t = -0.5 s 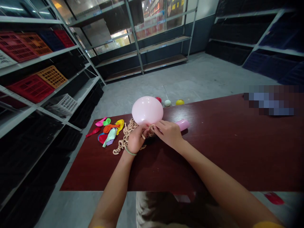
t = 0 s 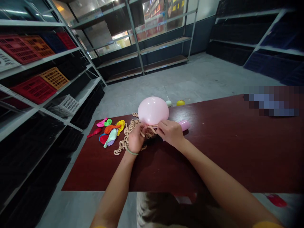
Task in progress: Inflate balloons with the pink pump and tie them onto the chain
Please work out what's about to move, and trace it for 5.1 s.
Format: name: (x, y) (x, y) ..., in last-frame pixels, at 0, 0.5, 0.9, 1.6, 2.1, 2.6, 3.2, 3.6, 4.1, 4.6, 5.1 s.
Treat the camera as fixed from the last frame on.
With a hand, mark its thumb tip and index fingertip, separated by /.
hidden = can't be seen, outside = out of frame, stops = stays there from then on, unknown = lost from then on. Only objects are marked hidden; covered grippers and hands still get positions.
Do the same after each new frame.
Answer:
pink inflated balloon: (153, 111) (142, 87) (145, 64) hidden hidden hidden hidden hidden hidden hidden hidden
pale mint green balloon: (112, 136) (112, 136) (112, 136) (112, 136) (112, 136) (113, 131) (118, 121) (126, 122) (130, 122) (132, 121) (138, 121)
pink and black hand pump: (178, 127) (178, 127) (178, 127) (178, 127) (178, 127) (178, 127) (170, 135) (175, 128) (175, 127) (172, 127) (171, 128)
short beige cord: (151, 129) (141, 110) (131, 67) hidden hidden hidden hidden hidden hidden hidden hidden
left hand: (146, 127)/(146, 127) (142, 126)/(137, 115) (139, 124)/(141, 121) (120, 132)/(122, 128) (109, 143)/(109, 140) (108, 132)/(110, 132) (123, 121)/(121, 118) (130, 118)/(131, 117) (135, 118)/(133, 116) (140, 118)/(137, 115) (145, 120)/(143, 116)
right hand: (159, 127)/(161, 130) (155, 128)/(158, 130) (156, 129)/(158, 132) (147, 141)/(145, 140) (145, 145)/(143, 144) (156, 134)/(152, 131) (174, 141)/(168, 131) (174, 134)/(172, 123) (173, 132)/(173, 122) (172, 133)/(172, 123) (170, 133)/(171, 123)

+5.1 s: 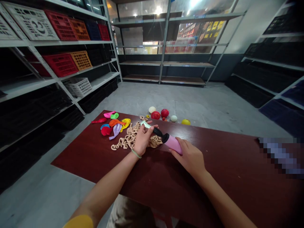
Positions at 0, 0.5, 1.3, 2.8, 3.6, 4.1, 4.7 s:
pale mint green balloon: (145, 125) (131, 129) (127, 114) (122, 115) (129, 110) (115, 88) (123, 113)
pink and black hand pump: (171, 142) (163, 145) (165, 147) (168, 147) (171, 145) stops
left hand: (154, 126)/(152, 122) (140, 128)/(143, 129) (139, 123)/(141, 126) (140, 120)/(141, 125) (145, 118)/(147, 125) (132, 101)/(133, 107) (140, 116)/(142, 123)
right hand: (172, 148)/(176, 138) (167, 151)/(166, 138) (171, 152)/(171, 141) (172, 152)/(172, 141) (174, 150)/(176, 141) (171, 150)/(173, 141) (173, 151)/(175, 143)

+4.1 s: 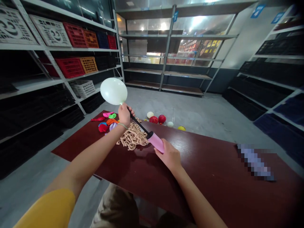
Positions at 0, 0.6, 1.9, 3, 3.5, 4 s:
pale mint green balloon: (114, 91) (118, 111) (121, 101) (137, 101) (98, 88) (125, 107)
left hand: (127, 103)/(127, 107) (132, 116)/(134, 122) (138, 112)/(139, 117) (144, 118)/(146, 125) (122, 104)/(123, 109) (142, 114)/(143, 121)

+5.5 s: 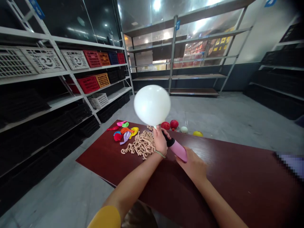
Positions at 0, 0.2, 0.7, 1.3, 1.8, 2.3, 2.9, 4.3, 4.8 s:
pale mint green balloon: (152, 105) (135, 120) (118, 116) (125, 112) (128, 111) (138, 114) (158, 122) (158, 126) (161, 128)
pink and black hand pump: (177, 149) (172, 149) (178, 147) (172, 150) (169, 149) stops
left hand: (158, 124)/(162, 130) (152, 126)/(156, 132) (132, 123)/(134, 128) (134, 126)/(136, 130) (135, 127)/(137, 131) (139, 130)/(137, 135) (151, 141)/(149, 147) (146, 133)/(145, 135) (149, 137)/(149, 138)
right hand: (178, 154)/(182, 147) (175, 155)/(178, 147) (177, 152)/(183, 144) (178, 154)/(177, 144) (174, 155)/(173, 144) (177, 153)/(174, 143) (154, 143)/(142, 132) (155, 145)/(151, 140) (154, 154)/(154, 152)

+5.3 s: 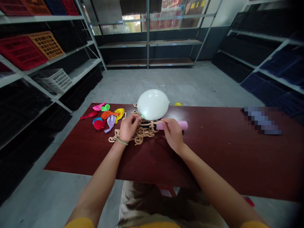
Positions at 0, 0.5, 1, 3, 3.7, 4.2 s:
pale mint green balloon: (153, 104) (149, 106) (148, 106) (140, 102) (148, 105) (142, 106)
short beige cord: (152, 124) (157, 118) (135, 95) (136, 112) (138, 114) (141, 114)
left hand: (140, 118)/(140, 120) (139, 118)/(140, 119) (139, 118)/(139, 118) (125, 109)/(125, 113) (135, 118)/(138, 113) (141, 117)/(143, 120)
right hand: (165, 123)/(161, 121) (165, 105)/(157, 99) (133, 65)/(135, 65) (142, 113)/(144, 115) (140, 105)/(139, 106) (141, 104)/(142, 102)

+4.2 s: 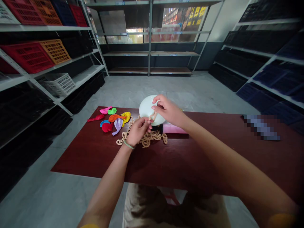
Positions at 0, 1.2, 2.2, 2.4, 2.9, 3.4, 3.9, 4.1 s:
pale mint green balloon: (152, 110) (162, 112) (153, 109) (154, 109) (175, 107) (171, 109) (167, 108) (170, 109)
short beige cord: (152, 117) (144, 119) (148, 119) (152, 122) (169, 122) (165, 126) stops
left hand: (151, 120)/(152, 123) (147, 119)/(149, 127) (150, 119)/(149, 120) (155, 122)/(155, 124) (174, 127)/(170, 129) (168, 127)/(166, 127) stops
right hand: (153, 107)/(154, 105) (151, 113)/(143, 113) (160, 122)/(158, 123) (164, 123)/(161, 122) (179, 124)/(175, 123) (175, 128)/(173, 130) (175, 126)/(172, 125) (173, 127)/(172, 127)

